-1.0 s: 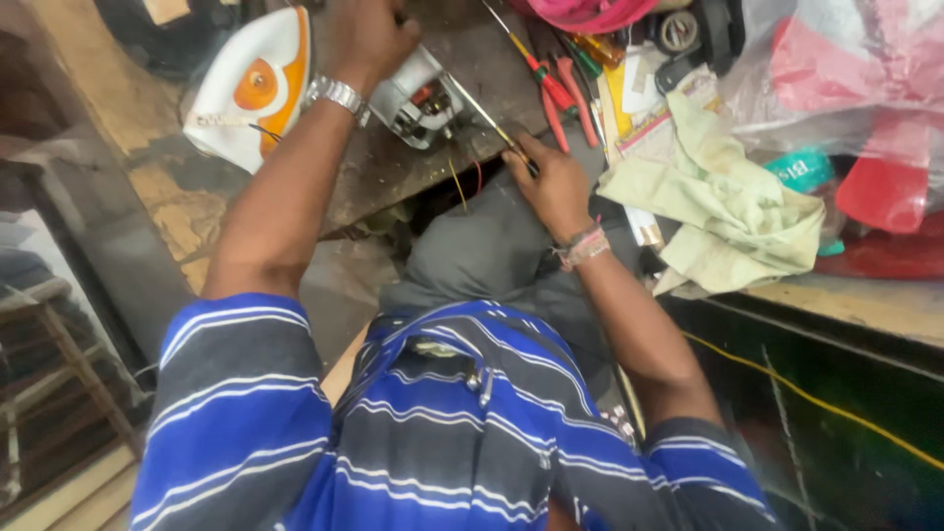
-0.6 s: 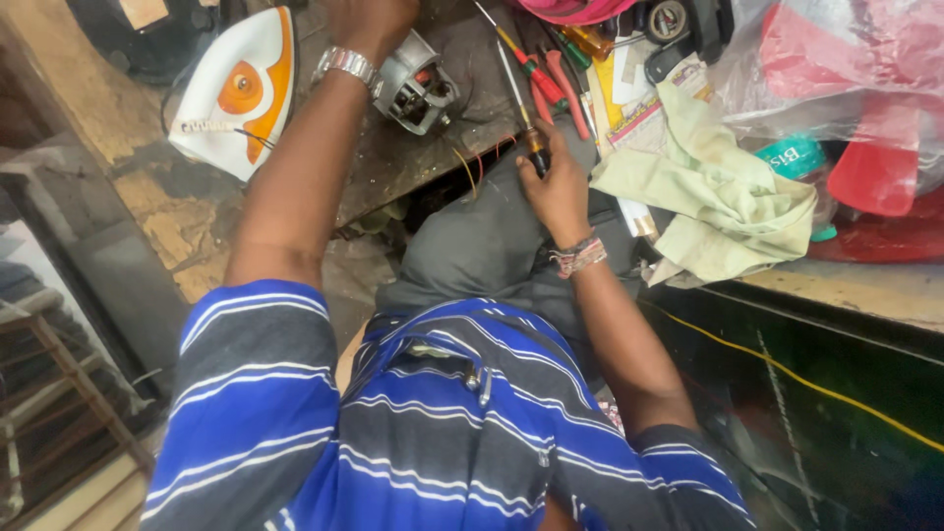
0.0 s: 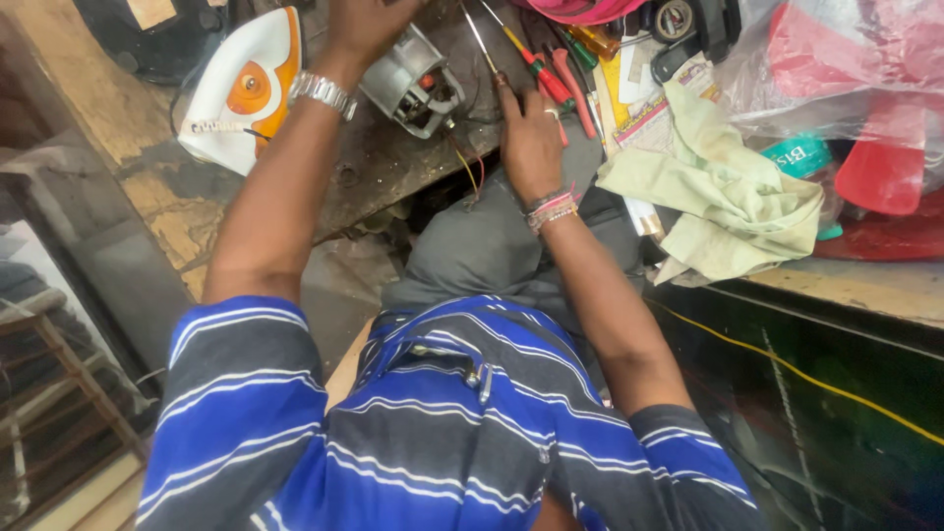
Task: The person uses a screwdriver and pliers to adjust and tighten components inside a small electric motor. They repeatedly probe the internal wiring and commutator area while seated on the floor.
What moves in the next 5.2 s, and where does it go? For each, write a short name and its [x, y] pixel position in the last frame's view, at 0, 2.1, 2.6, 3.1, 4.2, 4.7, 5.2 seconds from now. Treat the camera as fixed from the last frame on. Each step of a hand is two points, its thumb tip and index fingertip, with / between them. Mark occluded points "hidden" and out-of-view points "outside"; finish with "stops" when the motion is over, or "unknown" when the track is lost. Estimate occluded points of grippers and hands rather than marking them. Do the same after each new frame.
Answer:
small silver electric motor: hidden [421, 87] [422, 87] [426, 88] [426, 55] hidden hidden
black and amber handled screwdriver: [491, 66] [463, 165] [462, 158] [497, 141] [505, 54] stops
right hand: [513, 122]/[502, 75] [492, 187]/[474, 173] [478, 189]/[477, 157] [511, 185]/[518, 153] [463, 79]/[462, 82] [526, 105]/[528, 70] [527, 111]/[535, 77]

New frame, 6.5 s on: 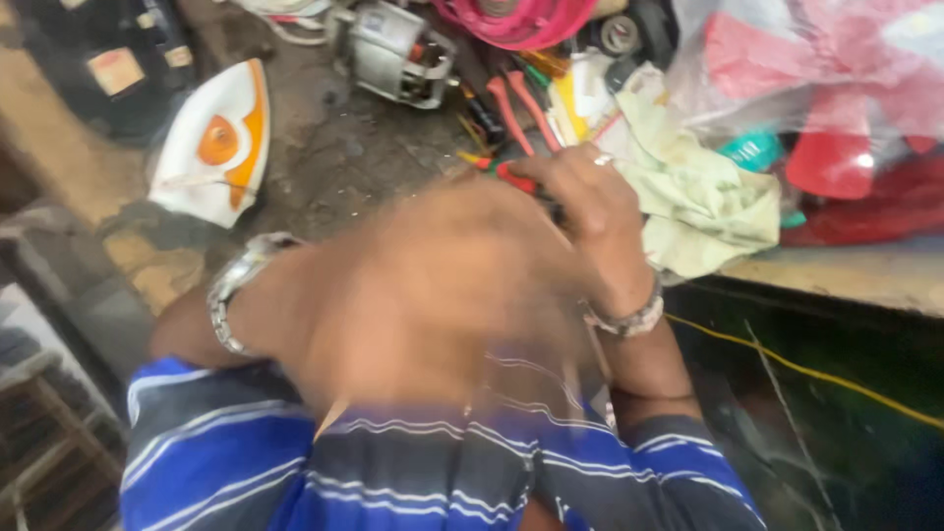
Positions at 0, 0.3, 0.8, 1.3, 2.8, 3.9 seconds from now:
thin red-handled screwdriver: [487, 165] [505, 204] [505, 210] [432, 136] [469, 16] [444, 1]
red-handled pliers: [513, 97] [513, 97] [513, 97] [527, 103] [524, 184] [644, 135]
left hand: [481, 363]/[569, 332] [461, 215]/[474, 175] [467, 228]/[461, 208] [433, 171]/[433, 160] [452, 59]/[445, 35] [440, 11]/[444, 16]
right hand: [519, 203]/[523, 172] [505, 222]/[512, 196] [518, 227]/[523, 208] [533, 166]/[547, 115] [511, 232]/[516, 215] [601, 184]/[666, 121]

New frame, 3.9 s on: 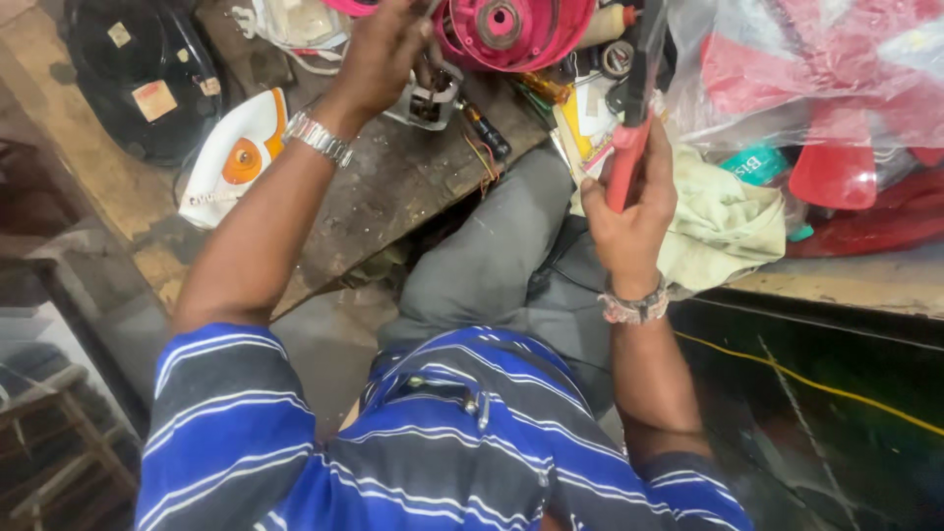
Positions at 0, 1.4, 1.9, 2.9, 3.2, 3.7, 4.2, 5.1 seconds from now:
thin red-handled screwdriver: [432, 9] [458, 22] [464, 24] [471, 26] [482, 25] hidden hidden [371, 180]
red-handled pliers: [631, 127] [617, 160] [621, 153] [623, 110] [702, 46] [675, 64] [644, 78] [476, 104]
left hand: [430, 19]/[434, 24] [448, 55]/[444, 33] [449, 59]/[439, 43] [449, 60]/[440, 46] [447, 68]/[453, 41] [444, 38]/[439, 23] [433, 44]/[429, 32] [372, 176]/[383, 166]
right hand: [592, 178]/[651, 112] [574, 214]/[621, 155] [577, 208]/[628, 147] [594, 167]/[654, 99] [680, 52]/[759, 5] [624, 126]/[676, 52] [608, 151]/[641, 84] [484, 156]/[475, 118]

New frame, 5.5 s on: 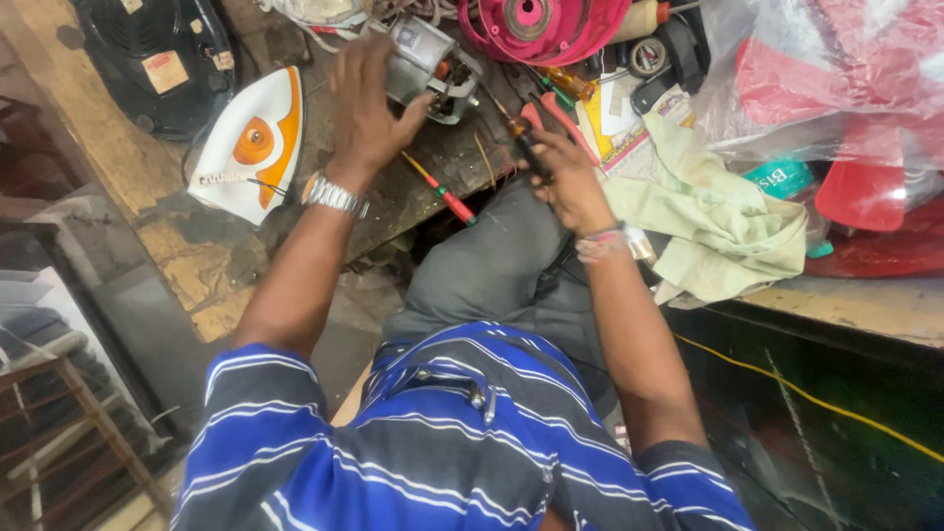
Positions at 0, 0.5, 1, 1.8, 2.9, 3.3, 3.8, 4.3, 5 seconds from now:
black and amber handled screwdriver: [512, 125] [542, 108] [502, 139] [510, 123] stops
left hand: [431, 101]/[395, 46] [462, 93]/outside [454, 95]/[389, 1] [457, 99]/[390, 2] stops
right hand: [537, 150]/[531, 132] [572, 181]/[580, 150] [527, 161]/[518, 160] [544, 126]/[527, 129] [535, 129]/[524, 121] [534, 123]/[531, 94] [536, 130]/[530, 102] [532, 141]/[523, 139] [529, 140]/[526, 120]

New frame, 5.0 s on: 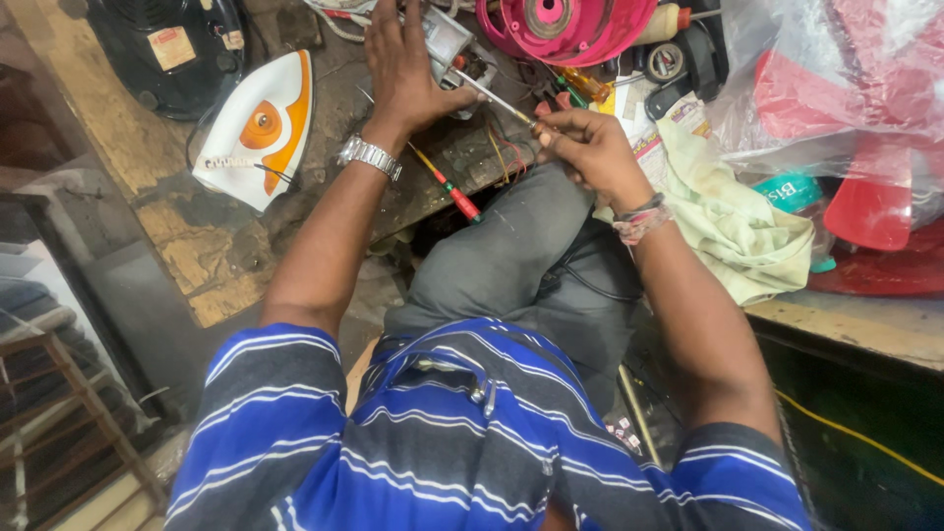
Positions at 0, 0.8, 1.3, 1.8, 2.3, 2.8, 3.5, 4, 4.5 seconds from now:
right hand: [544, 141]/[541, 121] [547, 137]/[547, 101] [552, 126]/[544, 113] [557, 129]/[539, 114] [554, 136]/[601, 88] [581, 132]/[595, 117] [589, 149]/[587, 134] [596, 134]/[588, 130] [587, 140]/[603, 120]

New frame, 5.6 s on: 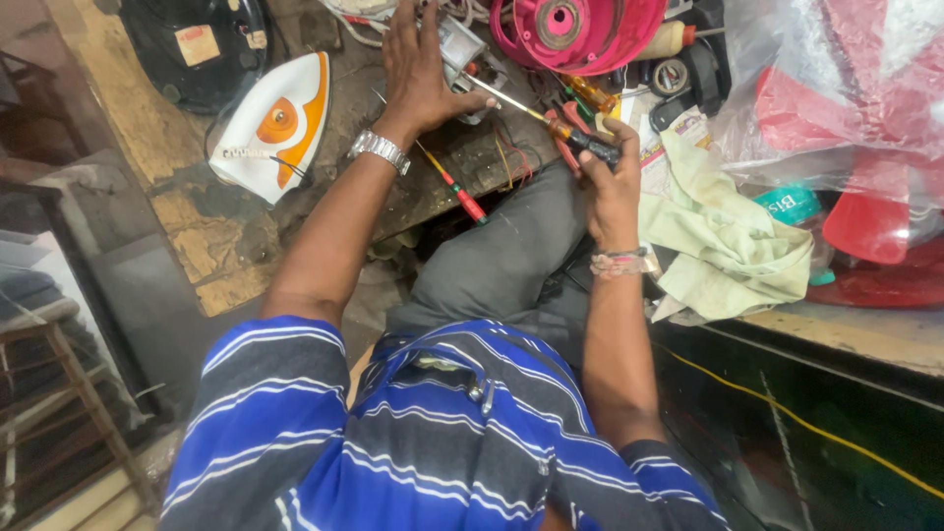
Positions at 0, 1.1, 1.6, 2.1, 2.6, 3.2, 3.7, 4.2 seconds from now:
small silver electric motor: [463, 55] [460, 53] [462, 51] [472, 74] [474, 81] [474, 83] [468, 84] [445, 65]
black and amber handled screwdriver: [544, 119] [542, 120] [544, 120] [539, 159] stops
left hand: [487, 103]/outside [484, 101]/outside [482, 96]/outside [463, 74]/[479, 66] [464, 68]/[476, 64] [465, 69]/[472, 63] [471, 80]/[479, 74] [356, 181]/[351, 181]
right hand: [597, 144]/[602, 123] [598, 144]/[598, 126] [585, 148]/[586, 129] [563, 199]/[576, 185] stops

